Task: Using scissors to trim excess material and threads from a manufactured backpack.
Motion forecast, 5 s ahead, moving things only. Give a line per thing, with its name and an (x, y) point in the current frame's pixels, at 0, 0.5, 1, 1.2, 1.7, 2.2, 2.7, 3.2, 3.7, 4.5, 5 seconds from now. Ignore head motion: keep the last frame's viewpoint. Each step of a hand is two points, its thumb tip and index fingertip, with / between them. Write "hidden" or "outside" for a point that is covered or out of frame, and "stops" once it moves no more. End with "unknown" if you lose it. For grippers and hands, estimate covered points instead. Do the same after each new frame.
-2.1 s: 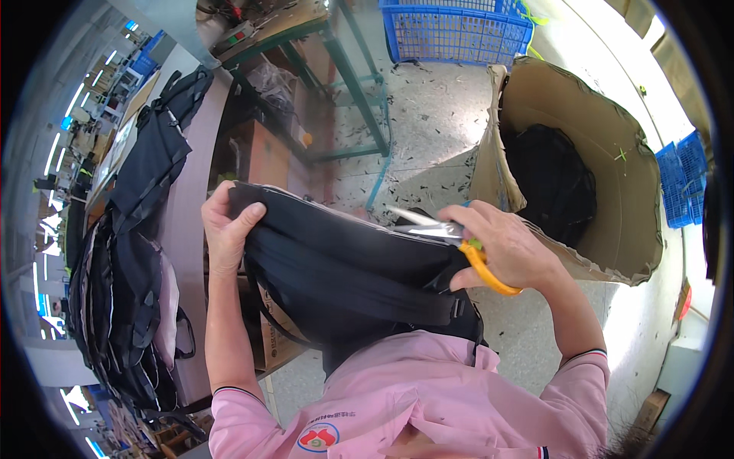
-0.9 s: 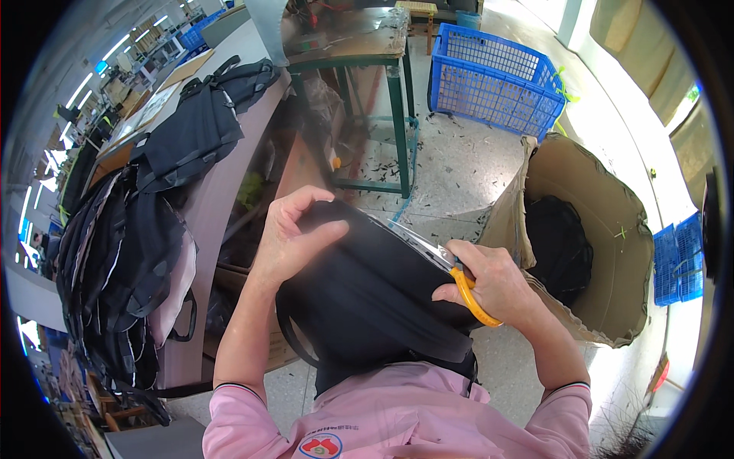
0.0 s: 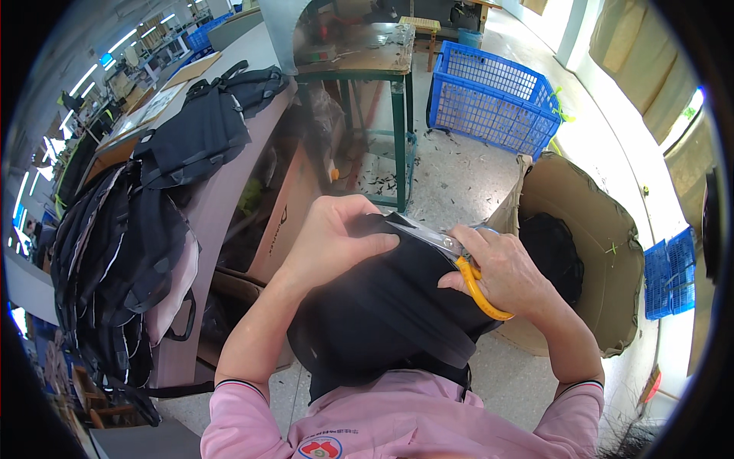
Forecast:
scissors with yellow and blue handles: (458, 252) (465, 251) (471, 255) (470, 257) (415, 218) (475, 300) (503, 280) (471, 262) (466, 260) (472, 265) (432, 250)
black backpack panel with straps: (384, 301) (396, 307) (402, 313) (398, 315) (392, 312) (356, 224) (394, 304) (387, 308) (387, 313) (385, 316) (388, 321)
left hand: (396, 245)/(383, 232) (407, 255)/(391, 193) (418, 268)/(381, 179) (415, 269)/(380, 181) (280, 270)/(288, 251) (230, 194)/(231, 164) (366, 266)/(381, 253) (356, 274)/(368, 260) (354, 284)/(364, 269) (356, 289)/(366, 272) (390, 298)/(390, 263)
right hand: (443, 287)/(456, 239) (453, 293)/(465, 242) (463, 295)/(477, 251) (460, 297)/(473, 251) (410, 255)/(411, 206) (432, 297)/(465, 263) (477, 322)/(497, 264) (458, 294)/(468, 253) (457, 292)/(467, 250) (468, 291)/(479, 256) (427, 286)/(422, 240)

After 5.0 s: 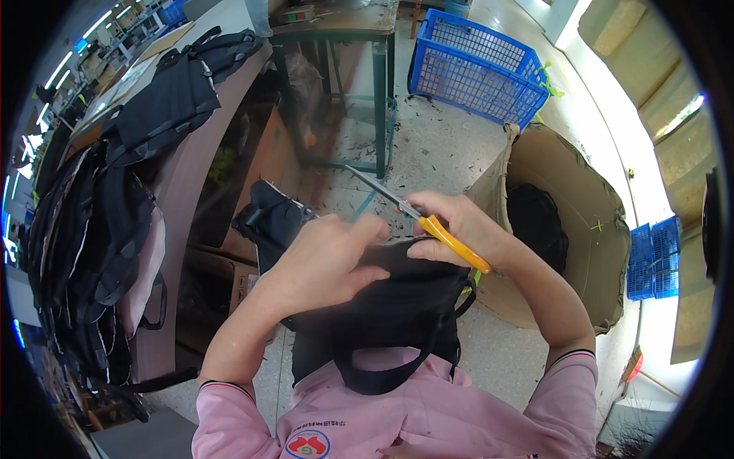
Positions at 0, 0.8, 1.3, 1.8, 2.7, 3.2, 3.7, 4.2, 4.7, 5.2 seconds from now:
scissors with yellow and blue handles: (420, 218) (474, 243) (480, 245) (478, 253) (450, 246) (444, 247) (437, 259) (428, 261) (433, 265) (426, 281)
black backpack panel with straps: (373, 296) (359, 285) (363, 292) (355, 292) (342, 292) (333, 295) (329, 304) (330, 308) (331, 313) (329, 318)
left hand: (373, 271)/(373, 232) (252, 245)/(243, 225) (240, 253)/(230, 238) (240, 246)/(231, 233) (238, 255)/(230, 240) (236, 268)/(227, 252) (238, 277)/(228, 262) (242, 285)/(231, 269) (243, 295)/(231, 278) (250, 301)/(238, 284)
right hand: (414, 258)/(408, 207) (465, 299)/(459, 228) (481, 291)/(474, 234) (475, 284)/(480, 243) (448, 286)/(448, 231) (443, 294)/(446, 238) (437, 298)/(438, 251) (433, 312)/(428, 254) (437, 311)/(432, 256) (436, 335)/(424, 276)

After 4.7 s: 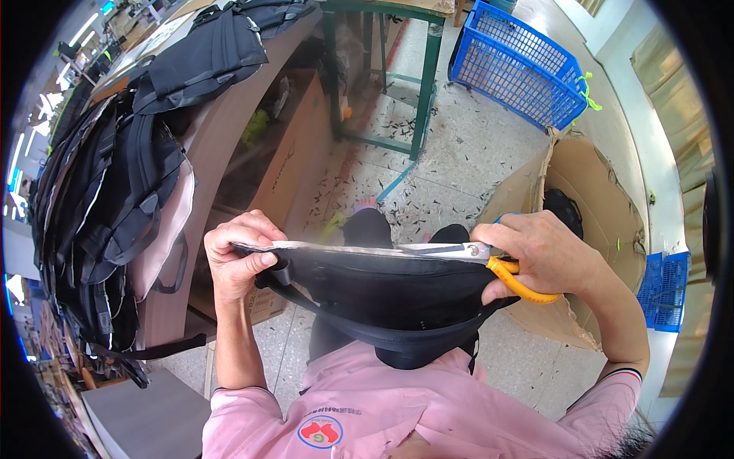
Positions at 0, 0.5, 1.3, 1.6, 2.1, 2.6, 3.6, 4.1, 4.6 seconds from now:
scissors with yellow and blue handles: (485, 255) (479, 270) (464, 265) (462, 263) (462, 267) (452, 259) (451, 239) (406, 220) (431, 165)
black backpack panel with straps: (378, 294) (377, 299) (365, 291) (367, 291) (365, 289) (361, 287) (359, 281) (372, 284) (381, 239)
left hand: (280, 265)/(268, 245) (288, 273)/(276, 253) (294, 267)/(281, 246) (296, 268)/(283, 248) (298, 261)/(285, 244) (299, 263)/(289, 248) (304, 255)/(295, 232) (330, 253)/(322, 224) (353, 185)/(348, 165)
right hand: (483, 303)/(484, 246) (482, 327)/(476, 265) (460, 314)/(465, 255) (462, 320)/(463, 249) (455, 313)/(463, 259) (443, 310)/(454, 247) (443, 294)/(444, 230) (410, 289)/(398, 206) (421, 215)/(420, 150)

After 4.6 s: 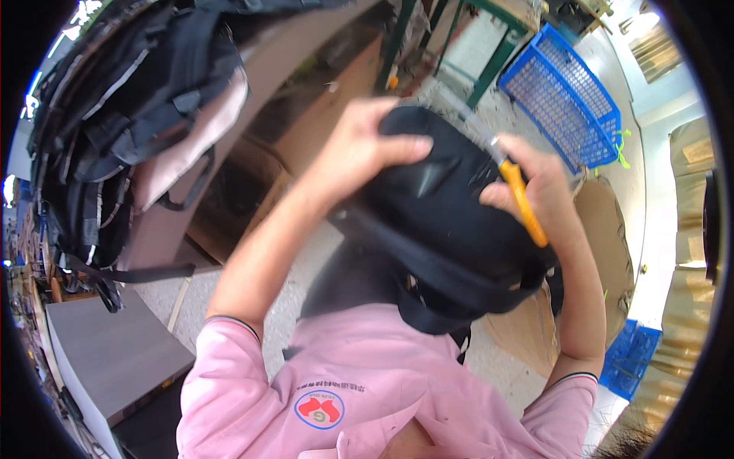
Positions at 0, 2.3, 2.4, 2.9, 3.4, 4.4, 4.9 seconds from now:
scissors with yellow and blue handles: (502, 161) hidden hidden (501, 178) (581, 268) (535, 301) (526, 292)
black backpack panel with straps: (447, 212) (581, 267) stops
black backpack panel with straps: hidden outside outside (462, 215) (502, 242) (405, 223) (445, 234)
left hand: (430, 151)/(426, 131) outside outside (463, 297)/(470, 255) (459, 163)/(475, 42) (336, 121)/(343, 86) (332, 124)/(330, 84)
right hand: (479, 203)/(496, 143) (601, 326)/(613, 315) (592, 269)/(593, 264) (481, 214)/(493, 178) (545, 306)/(540, 252) (504, 320)/(540, 286) (505, 304)/(530, 284)

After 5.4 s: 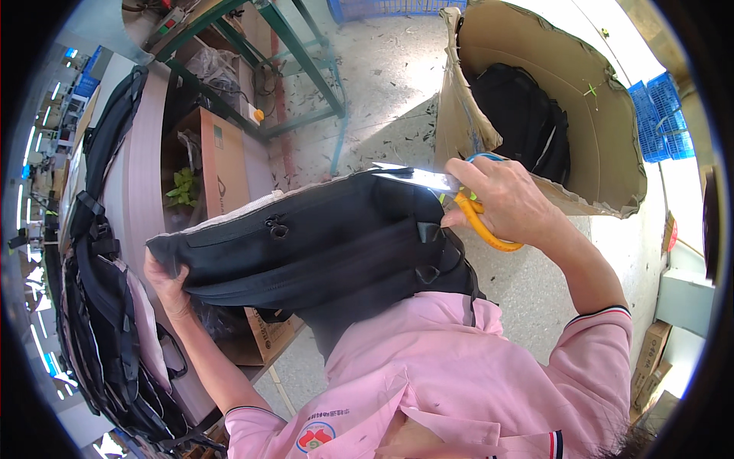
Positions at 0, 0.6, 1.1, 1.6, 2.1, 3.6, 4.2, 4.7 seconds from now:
scissors with yellow and blue handles: (455, 188) (458, 190) (422, 185) (405, 190) (408, 197) (353, 225) (328, 238) (352, 216)
black backpack panel with straps: (315, 247) (308, 257) (291, 269) (285, 282) (288, 281) (279, 289) stops
left hand: (189, 265)/(165, 238) (192, 274)/(169, 249) (202, 279)/(177, 258) (204, 292)/(177, 269) (202, 286)/(179, 269) (213, 287)/(189, 273) (219, 290)/(193, 276) (219, 296)/(195, 281)
right hand: (446, 229)/(455, 176) (453, 227)/(456, 175) (429, 253)/(402, 166) (427, 252)/(391, 175) (429, 255)/(398, 181) (372, 280)/(348, 208) (353, 289)/(321, 218) (374, 266)/(342, 198)

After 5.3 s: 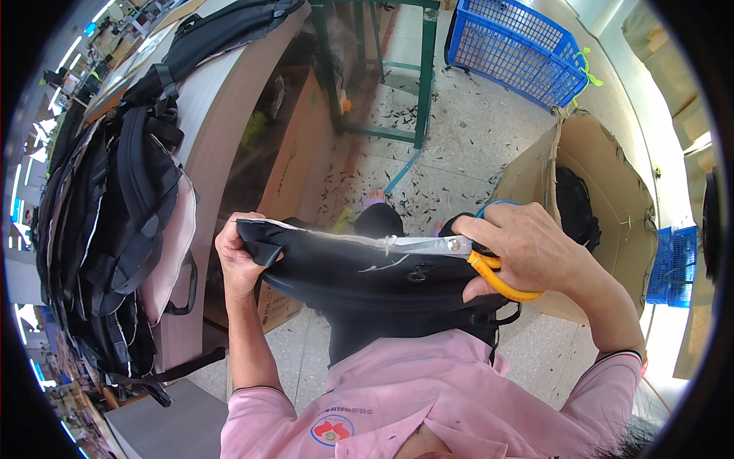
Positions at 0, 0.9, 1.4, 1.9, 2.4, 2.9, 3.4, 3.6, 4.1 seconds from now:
scissors with yellow and blue handles: (467, 249) (428, 248) (412, 244) (420, 229) (377, 231) (404, 193) (545, 211) (560, 187) (498, 211)
black backpack panel with straps: (373, 275) (362, 277) (361, 280) (362, 281) (368, 280) (378, 265) (457, 88) (434, 130) (419, 240)
left hand: (285, 253)/(261, 226) (295, 253)/(273, 233) (299, 254)/(279, 238) (306, 258)/(282, 234) (328, 263)/(311, 239) (306, 243)/(293, 220) (283, 204)/(290, 184) (360, 280)/(361, 268) (395, 137)/(381, 97)
right hand: (466, 298)/(470, 238) (424, 295)/(434, 231) (409, 289)/(418, 229) (410, 284)/(418, 221) (388, 292)/(371, 214) (404, 237)/(413, 176) (526, 204)/(527, 176) (518, 209)/(530, 169) (471, 255)/(484, 200)

